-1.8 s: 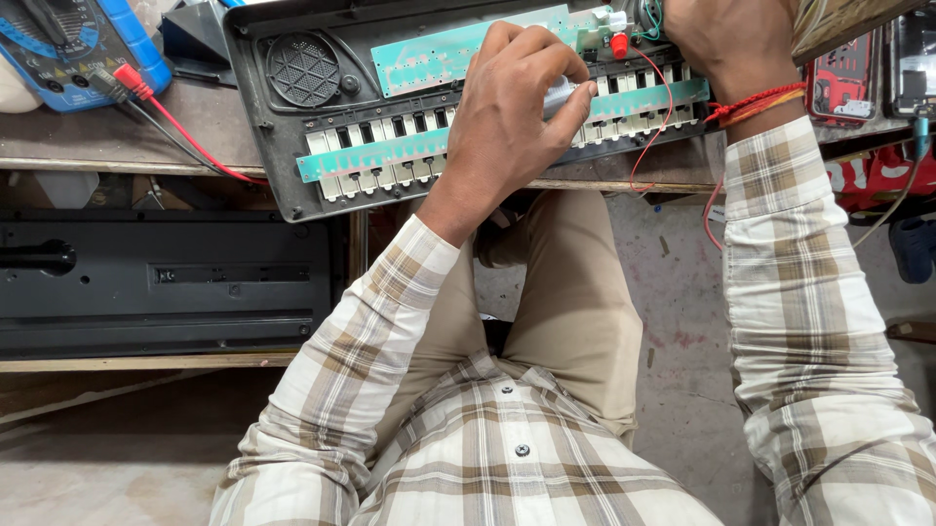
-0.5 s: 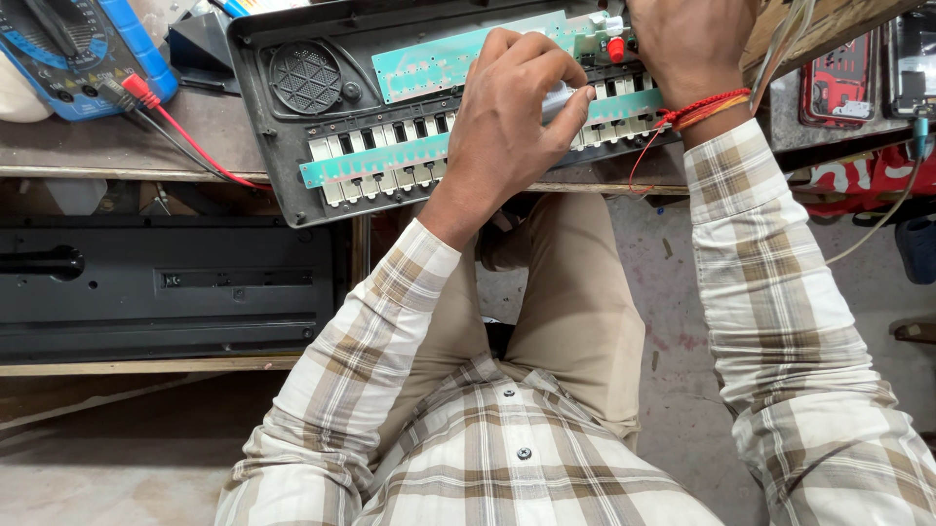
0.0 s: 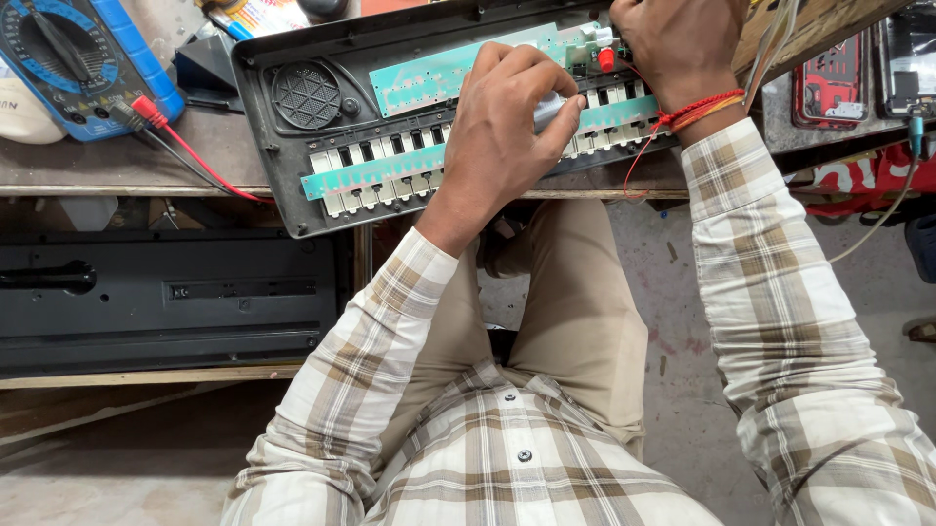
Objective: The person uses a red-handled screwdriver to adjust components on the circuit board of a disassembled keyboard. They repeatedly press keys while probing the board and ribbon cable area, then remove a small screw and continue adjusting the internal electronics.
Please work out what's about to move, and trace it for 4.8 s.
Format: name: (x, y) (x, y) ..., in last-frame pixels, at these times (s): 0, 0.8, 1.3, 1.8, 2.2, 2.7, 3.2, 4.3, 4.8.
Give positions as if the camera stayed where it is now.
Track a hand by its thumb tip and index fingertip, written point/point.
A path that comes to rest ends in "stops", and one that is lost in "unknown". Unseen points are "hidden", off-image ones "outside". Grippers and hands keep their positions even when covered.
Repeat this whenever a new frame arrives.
red-handled screwdriver with white cap: hidden (627, 51) (611, 123) (625, 84) (624, 81) (626, 78) (626, 78) (633, 66) (626, 95)
left hand: (577, 101)/(566, 99) (568, 77)/(557, 69) (553, 83)/(554, 72) (565, 102)/(561, 97) (561, 93)/(556, 88) (560, 94)/(553, 93) (562, 95)/(558, 91) (578, 90)/(565, 88) (564, 89)/(557, 92)

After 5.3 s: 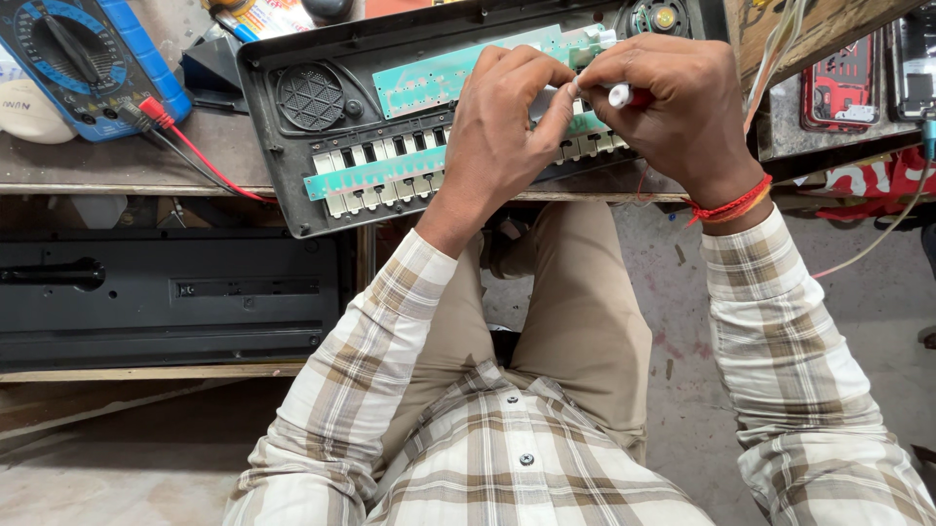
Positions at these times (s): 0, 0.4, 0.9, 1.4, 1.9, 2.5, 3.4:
red-handled screwdriver with white cap: (629, 96) (637, 98) (719, 3) outside outside outside outside
right hand: (594, 91)/(594, 84) (594, 96)/(590, 87) (654, 12)/(680, 19) outside outside outside outside

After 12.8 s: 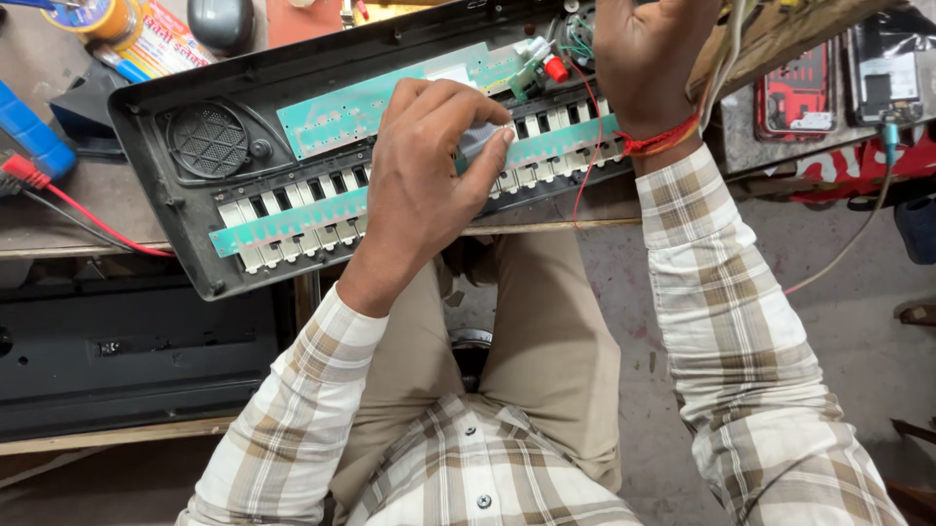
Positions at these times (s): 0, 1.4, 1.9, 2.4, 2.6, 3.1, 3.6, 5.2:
red-handled screwdriver with white cap: hidden outside (592, 6) (598, 6) (600, 6) (605, 6) (611, 15) outside
small green circuit board with red knob: (532, 69) (536, 22) (532, 8) (535, 13) (538, 17) (561, 12) (574, 14) outside
left hand: (503, 135)/(499, 124) (523, 42)/(515, 33) (511, 5)/(505, 37) outside/(486, 25) (516, 30)/(494, 34) (524, 57)/(509, 39) (526, 46)/(517, 37) unknown
right hand: outside/(635, 17) (580, 3)/(594, 7) (565, 33)/(597, 3) unknown

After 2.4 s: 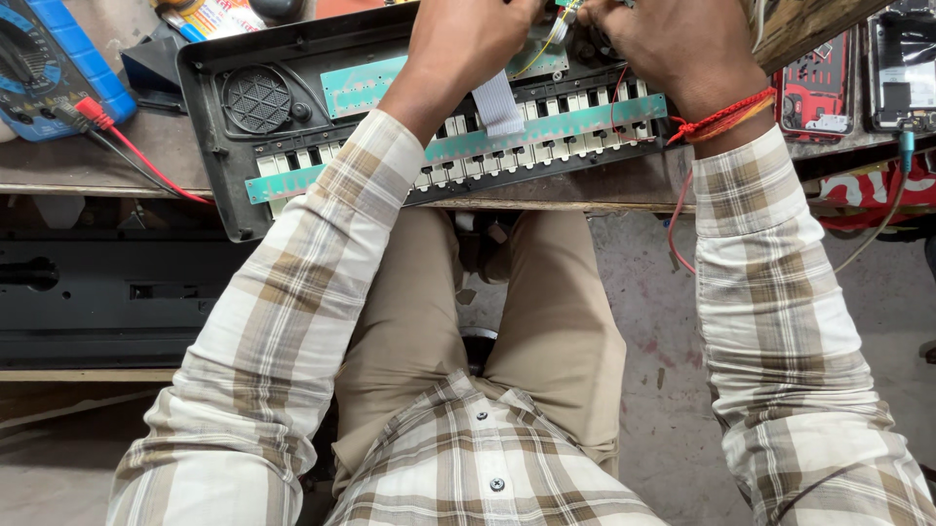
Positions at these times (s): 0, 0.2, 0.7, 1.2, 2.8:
red-handled screwdriver with white cap: (624, 3) (626, 3) (631, 4) (635, 11) outside
small green circuit board with red knob: (565, 9) (567, 12) (588, 8) (600, 8) outside
left hand: outside/(517, 20) (545, 23)/(523, 27) (551, 49)/(538, 32) (553, 39)/(545, 30) unknown

